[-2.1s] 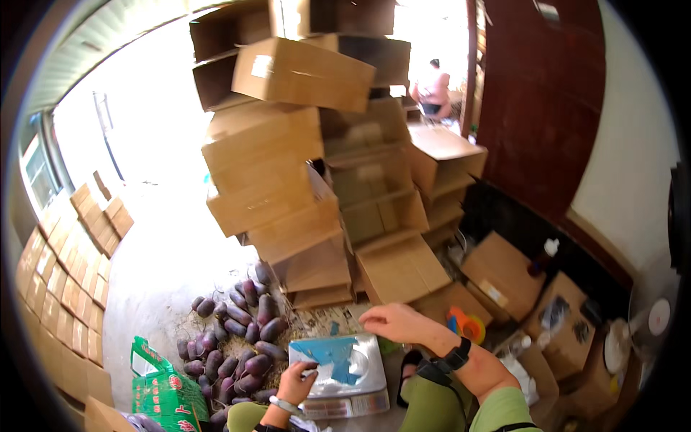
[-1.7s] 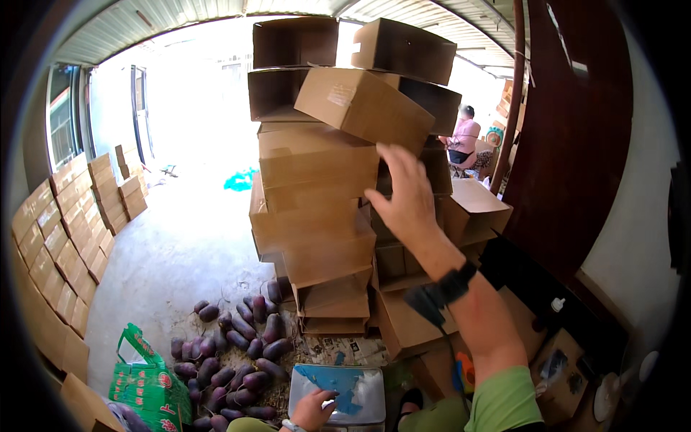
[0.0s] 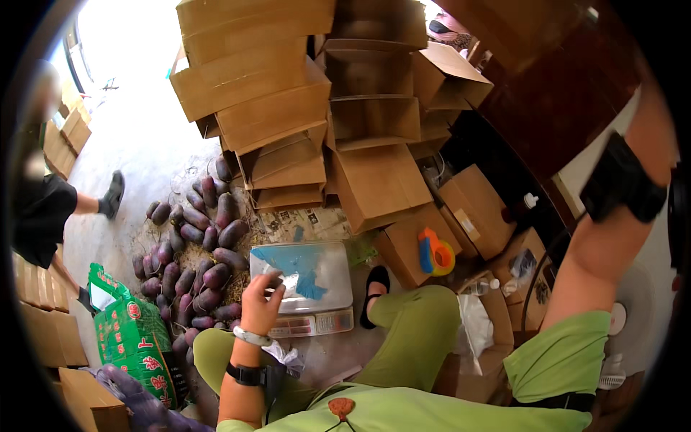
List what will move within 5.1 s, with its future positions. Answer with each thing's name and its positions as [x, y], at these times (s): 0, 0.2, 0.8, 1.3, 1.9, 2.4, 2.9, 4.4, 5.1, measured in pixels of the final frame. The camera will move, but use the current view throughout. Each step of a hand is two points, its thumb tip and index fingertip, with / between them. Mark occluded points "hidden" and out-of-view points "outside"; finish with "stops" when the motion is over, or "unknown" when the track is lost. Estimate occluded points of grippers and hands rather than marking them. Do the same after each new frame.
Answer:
open brown cardboard box: [451, 14] [512, 131] [306, 284] [293, 271] stops
left hand: [281, 290]/[279, 276] [273, 285]/[257, 257] [274, 333]/[274, 319] [282, 303]/[286, 296] [284, 294]/[291, 287] [282, 295]/[287, 287] [285, 294]/[294, 289] [277, 291]/[283, 282] [279, 296]/[284, 288]

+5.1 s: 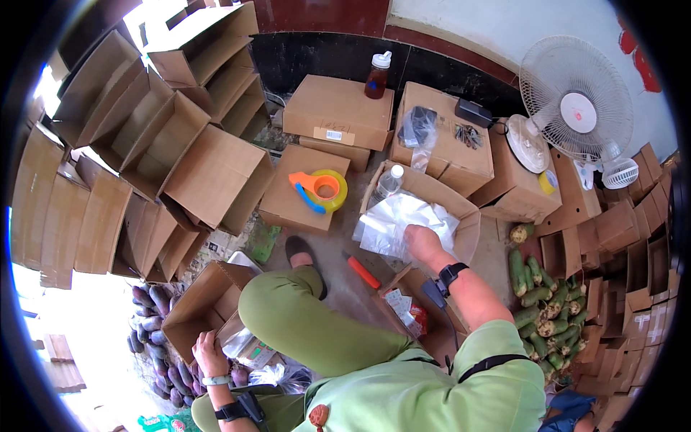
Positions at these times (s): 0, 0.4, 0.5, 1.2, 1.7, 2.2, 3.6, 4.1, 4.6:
clear plastic bag: [404, 225] [402, 226] [401, 227] [375, 255] [331, 275] [261, 314] [227, 420] [211, 426] [208, 412]
left hand: [217, 341]/[216, 332] [221, 341]/[217, 330] [212, 336]/[207, 325] [355, 272]/[356, 261] [270, 293]/[276, 274] [199, 360]/[197, 346] outside [248, 396]/[234, 384] [236, 381]/[230, 381]
right hand: [408, 237]/[408, 238] [415, 222]/[414, 224] [417, 214]/[415, 219] [390, 250]/[384, 243] [432, 242]/[432, 238] [351, 230]/[327, 247] [259, 372]/[265, 376] [243, 377]/[256, 374] [238, 357]/[259, 353]

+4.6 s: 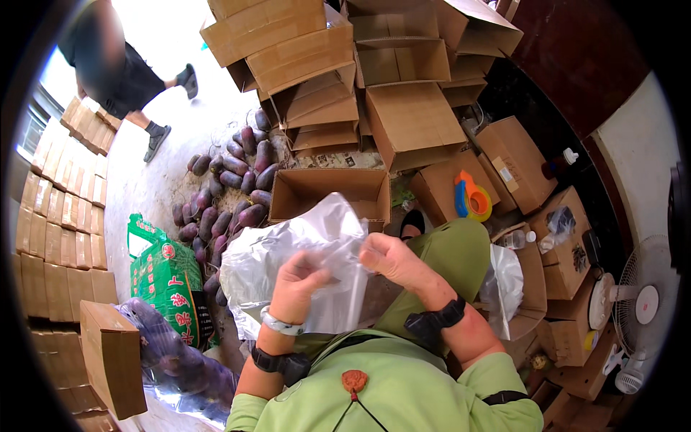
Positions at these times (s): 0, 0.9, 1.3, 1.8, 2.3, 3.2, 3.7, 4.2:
clear plastic bag: [302, 270] [337, 203] [346, 204] [328, 229] [331, 220] [330, 208] [330, 207] [332, 202]
left hand: [326, 268]/[322, 263] [237, 245]/[219, 228] [329, 202]/[318, 172] [265, 189]/[269, 187] [266, 198]/[266, 197] [275, 238]/[273, 233] [298, 246]/[294, 242] [325, 206]/[335, 202]
right hand: [355, 252]/[369, 264] [435, 138]/[429, 158] [354, 165]/[366, 173] [393, 178]/[391, 179] [386, 198]/[385, 198] [391, 232]/[395, 229] [377, 240]/[385, 235] [382, 201]/[385, 191]

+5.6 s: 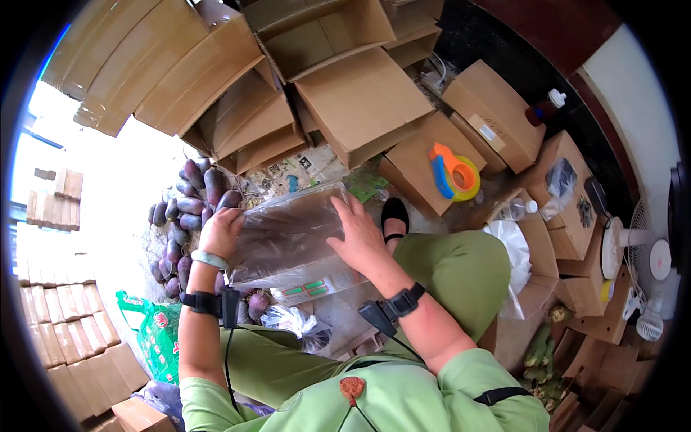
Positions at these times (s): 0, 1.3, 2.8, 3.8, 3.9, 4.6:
orange utility knife: hidden hidden [267, 227] [224, 285] [224, 284] [219, 296]
purple radish: [217, 261] [217, 261] [227, 260] [195, 293] [195, 292] [191, 281]
left hand: [241, 220]/[241, 214] [186, 284]/[188, 278] [234, 247]/[231, 245] [226, 301]/[192, 275] [225, 300]/[191, 274] [210, 284]/[176, 272]
right hand: [332, 241]/[337, 199] [435, 261]/[438, 262] [268, 228]/[267, 224] [225, 289]/[228, 287] [225, 289]/[228, 287] [210, 286]/[213, 295]

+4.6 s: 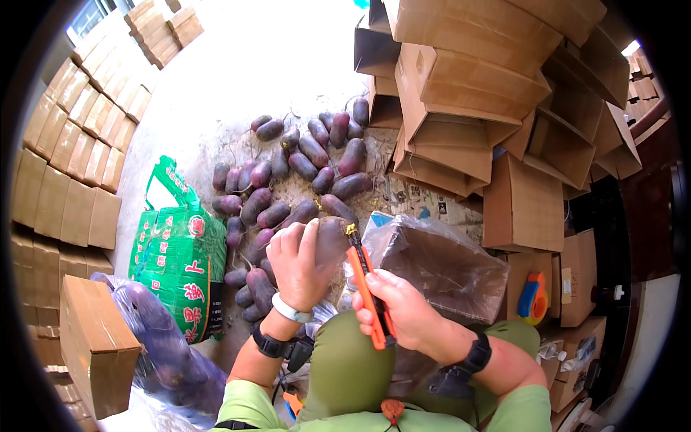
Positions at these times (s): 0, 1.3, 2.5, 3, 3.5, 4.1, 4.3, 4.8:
orange utility knife: [368, 289] [522, 246] [476, 232] [463, 235] [390, 264] [361, 285] [342, 290] [464, 248]
purple radish: [327, 243] [447, 298] [433, 282] stops
purple radish: [273, 214] [273, 214] [273, 214] [278, 214] [314, 227] [317, 246] [308, 238] [277, 234]
left hand: [332, 257]/[315, 220] [444, 308]/[459, 290] [279, 227]/[267, 214] [276, 220]/[276, 206] [321, 252]/[313, 211] [327, 260]/[312, 219] [316, 249]/[297, 215] [296, 260]/[261, 198]
right hand: [369, 273]/[356, 281] [528, 243]/[518, 235] [478, 231]/[472, 223] [466, 238]/[460, 229] [395, 271]/[386, 263] [362, 285]/[352, 281] [342, 276]/[328, 279] [469, 238]/[453, 236]

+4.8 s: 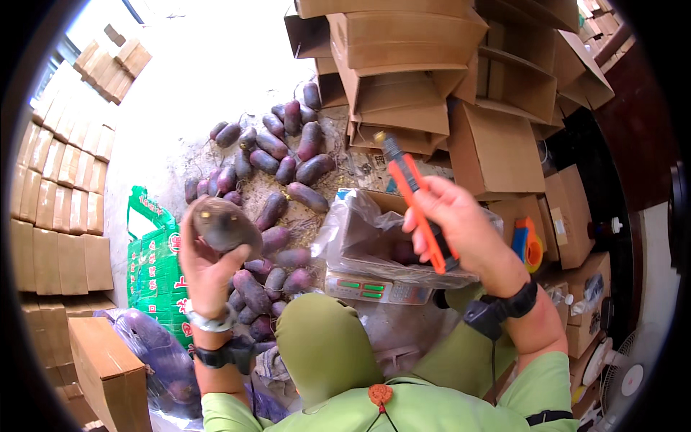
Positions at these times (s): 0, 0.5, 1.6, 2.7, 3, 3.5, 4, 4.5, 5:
orange utility knife: [417, 203] [503, 172] [437, 194] [389, 223] [353, 243] [344, 264] [316, 265] [378, 208] [479, 179]
purple radish: [227, 229] [445, 244] [417, 253] stops
purple radish: [271, 211] [271, 211] [271, 211] [273, 200] [276, 227] [282, 245] [267, 232] [228, 235] [423, 213]
left hand: [249, 250]/[208, 199] [431, 259]/[455, 228] [218, 197]/[214, 181] [282, 216]/[265, 195] [292, 249]/[278, 209] [304, 271]/[290, 221] [282, 242]/[254, 209] [248, 251]/[220, 218] [404, 246]/[403, 169]
right hand: [418, 191]/[403, 193] [508, 163]/[493, 159] [439, 186]/[428, 181] [392, 226]/[385, 217] [359, 250]/[350, 240] [346, 268]/[334, 260] [310, 254]/[302, 262] [378, 219]/[376, 199] [483, 172]/[471, 158]

